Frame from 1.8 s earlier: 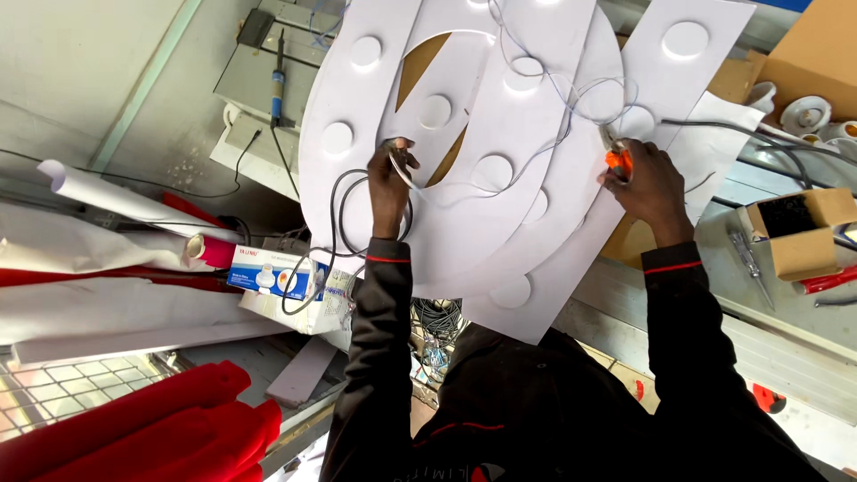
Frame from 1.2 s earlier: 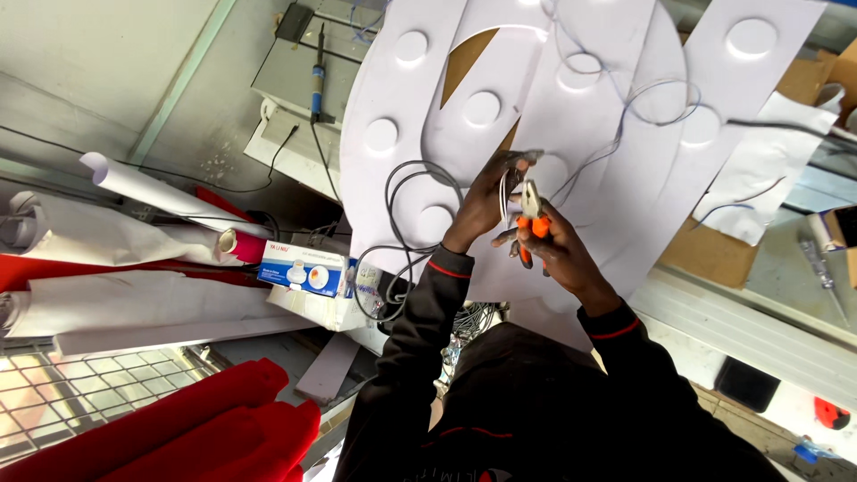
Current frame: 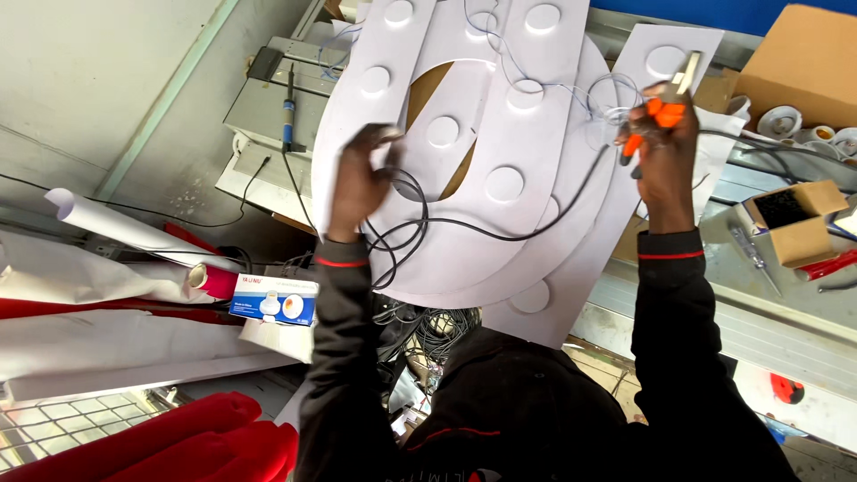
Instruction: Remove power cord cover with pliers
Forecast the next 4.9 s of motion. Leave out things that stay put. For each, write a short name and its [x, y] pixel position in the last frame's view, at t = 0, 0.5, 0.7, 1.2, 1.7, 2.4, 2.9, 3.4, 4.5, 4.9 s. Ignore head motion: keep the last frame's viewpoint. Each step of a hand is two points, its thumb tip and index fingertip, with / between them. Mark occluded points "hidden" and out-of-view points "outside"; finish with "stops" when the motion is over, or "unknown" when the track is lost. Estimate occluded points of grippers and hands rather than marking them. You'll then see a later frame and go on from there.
orange-handled pliers: [666, 107] [653, 74] [618, 107] [533, 183] [520, 198] [504, 204] [461, 161] [560, 317] [668, 138] [533, 186]
black power cord: [428, 221] [405, 222] [395, 222] [356, 226] [345, 227] [346, 231] [350, 226] [379, 208] [425, 243] [416, 247]
thin white and blue wires: [603, 100] [591, 103] [555, 111] [557, 109] [535, 110] [550, 123] [529, 110] [323, 121] [350, 132] [352, 132]
left hand: [401, 168]/[412, 151] [573, 189]/[573, 212] [516, 179]/[529, 167] [483, 163]/[492, 169] [473, 172]/[486, 173] [473, 180]/[484, 168] [439, 104]/[441, 94] [170, 85]/[155, 106] [484, 188]/[499, 195] [495, 178]/[500, 180]
right hand: [644, 119]/[657, 94] [621, 82]/[626, 61] [594, 104]/[593, 77] [530, 198]/[521, 169] [518, 215]/[511, 193] [492, 226]/[487, 217] [467, 184]/[458, 184] [548, 322]/[550, 321] [647, 128]/[646, 128] [523, 203]/[520, 175]

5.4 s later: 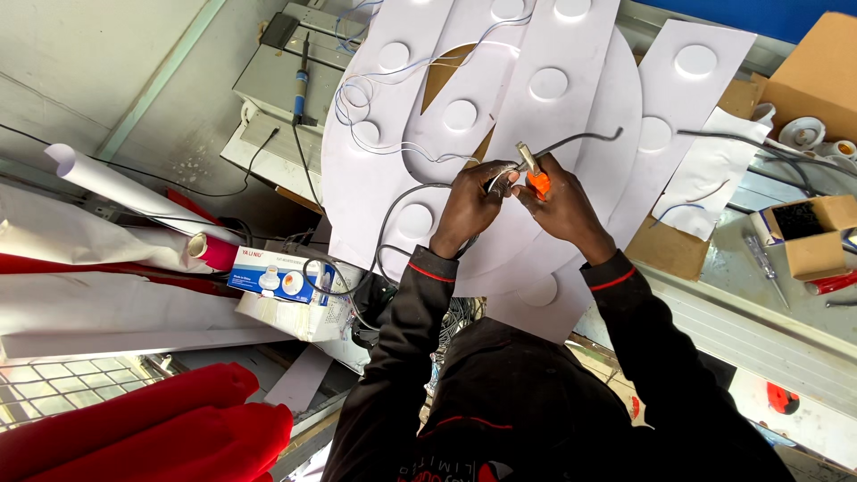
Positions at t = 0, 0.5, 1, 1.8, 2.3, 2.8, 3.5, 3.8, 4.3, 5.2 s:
orange-handled pliers: [536, 175] [537, 162] [716, 87] [526, 178] [527, 227] [580, 181] [666, 105] [466, 171] [590, 51] [558, 61]
black power cord: [399, 221] [400, 213] [391, 210] [475, 235] [439, 229] [451, 244] [431, 238] [461, 249] [424, 151] [490, 139]
thin white and blue wires: [364, 110] [362, 104] [378, 93] [422, 72] [415, 109] [510, 144] [484, 133] [489, 114] [486, 131] [487, 121]
black cord cover offcut: hidden hidden [835, 46] [805, 111] [805, 111] hidden hidden hidden hidden hidden
left hand: [509, 173]/[517, 182] [483, 150]/[488, 150] [465, 143]/[469, 155] [470, 168]/[473, 155] [405, 147]/[409, 138] [453, 167]/[449, 170] [383, 142]/[386, 149] [437, 129]/[442, 121] [352, 192]/[359, 189] [460, 181]/[475, 179]
right hand: [520, 189]/[531, 178] [525, 174]/[530, 166] [698, 124]/[692, 84] [524, 194]/[517, 167] [530, 243]/[515, 227] unknown

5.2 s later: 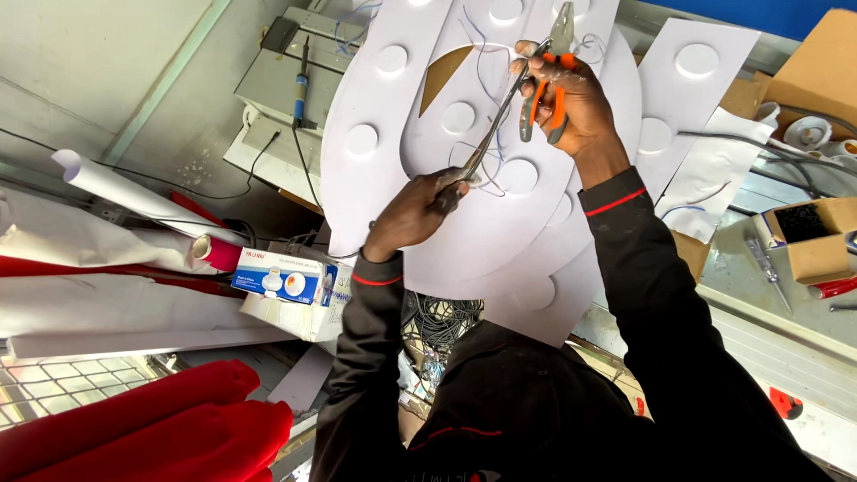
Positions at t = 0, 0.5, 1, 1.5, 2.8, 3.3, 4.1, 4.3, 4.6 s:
orange-handled pliers: [552, 67] [485, 121] [492, 139] [512, 78] [508, 195] [492, 201] [496, 198] [486, 195] [443, 126]
black power cord: [485, 145] [431, 182] [386, 266] [379, 275] [425, 264] [424, 264] [427, 266] [428, 262] [428, 181]
thin white and blue wires: [482, 127] [497, 95] [459, 126] [469, 140] [483, 146] [481, 154] [487, 154] [488, 149] [471, 118]
left hand: [455, 188]/[470, 185] [418, 212]/[415, 203] [412, 171]/[416, 158] [399, 182]/[408, 179] [464, 180]/[463, 187] [452, 183]/[451, 195] [462, 181]/[472, 180] [466, 176]/[477, 178] [403, 69]/[411, 62]
right hand: [526, 65]/[520, 49] [456, 136]/[468, 137] [458, 162]/[467, 152] [488, 121]/[494, 111] [508, 216]/[500, 200] [488, 229]/[484, 224] [483, 227]/[486, 225] [477, 216]/[481, 218] [438, 151]/[456, 151]

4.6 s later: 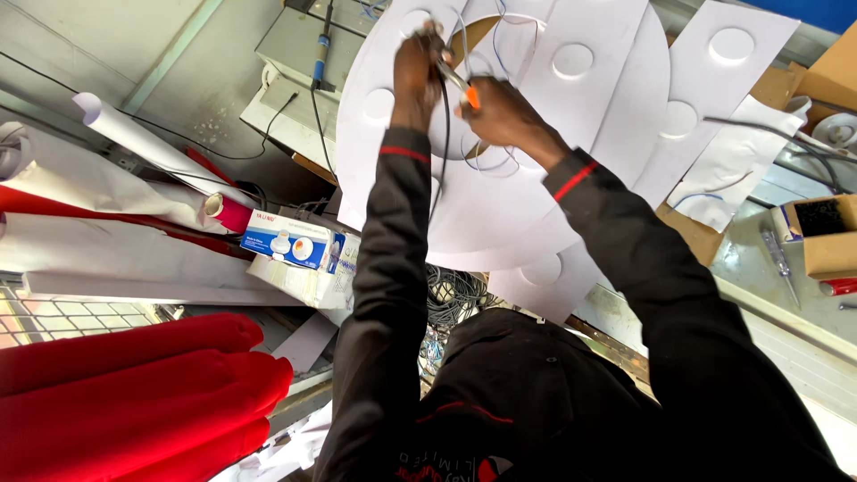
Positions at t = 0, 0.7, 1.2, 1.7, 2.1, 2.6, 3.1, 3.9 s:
orange-handled pliers: [465, 90] [727, 190] [687, 79] [676, 55] [569, 126] [545, 132] [529, 142] [765, 66]
black power cord: [445, 147] [520, 130] [559, 190] [535, 180] [499, 183] [511, 193] [505, 209] [425, 204]
thin white and blue wires: [493, 87] [384, 100] [435, 89] [424, 98] [421, 94] [418, 95] [424, 94] [438, 101]
left hand: [428, 31]/[437, 23] [282, 36]/[265, 24] [559, 180]/[580, 191] [531, 201]/[532, 197] [476, 120]/[483, 121] [513, 137]/[499, 117] [520, 143]/[501, 125] [403, 100]/[418, 120]
right hand: [457, 115]/[475, 116] [694, 197]/[695, 204] [646, 84]/[650, 95] [657, 49]/[662, 48] [552, 131]/[559, 130] [537, 149]/[531, 131] [516, 152]/[520, 138] [741, 50]/[757, 37]

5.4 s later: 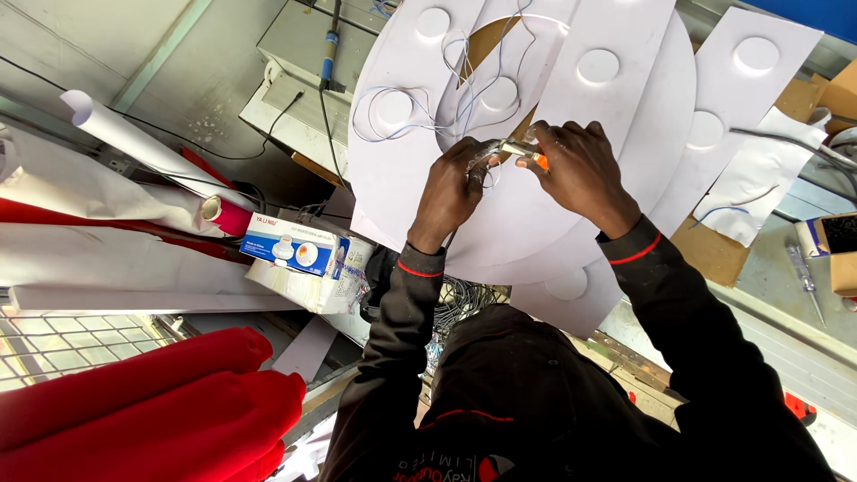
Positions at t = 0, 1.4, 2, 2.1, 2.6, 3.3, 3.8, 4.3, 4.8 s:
orange-handled pliers: [533, 157] [685, 115] [657, 113] [656, 113] [555, 133] [774, 225] [776, 64] [647, 113] [641, 171]
black power cord: [451, 238] [560, 191] [558, 191] [556, 196] [494, 215] [532, 170] [582, 176] [494, 224] [489, 242]
thin white and blue wires: [422, 110] hidden [524, 142] [529, 139] [444, 104] [419, 160] [412, 165] [403, 162] [402, 164]
right hand: [539, 165]/[535, 139] [650, 120]/[660, 126] [617, 122]/[629, 128] [613, 122]/[626, 128] [526, 154]/[529, 144] [713, 241]/[712, 228] [716, 61]/[714, 67] [612, 135]/[630, 110] [614, 195]/[601, 163]

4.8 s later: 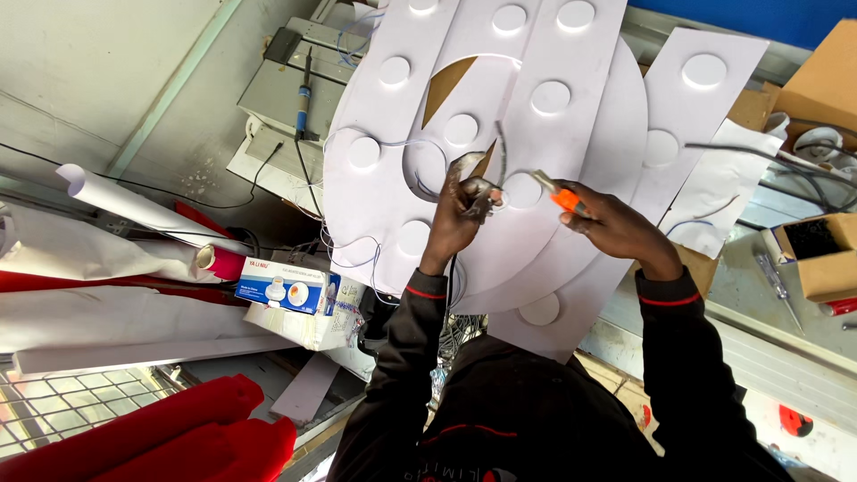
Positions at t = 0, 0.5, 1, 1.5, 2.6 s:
orange-handled pliers: [561, 195] [523, 200] [520, 207] [739, 121] [655, 175]
black power cord: [453, 268] [450, 272] [453, 271] [442, 267] [416, 259]
short black cord cover offcut: hidden hidden [550, 154] [794, 88] hidden
left hand: [489, 189]/[474, 154] [502, 199]/[493, 161] [461, 188]/[452, 182] [448, 169]/[446, 190] [399, 200]/[410, 181]
right hand: [564, 213]/[551, 183] [509, 220]/[505, 190] [517, 212]/[512, 192] [727, 133]/[761, 94] [410, 216]/[402, 175]

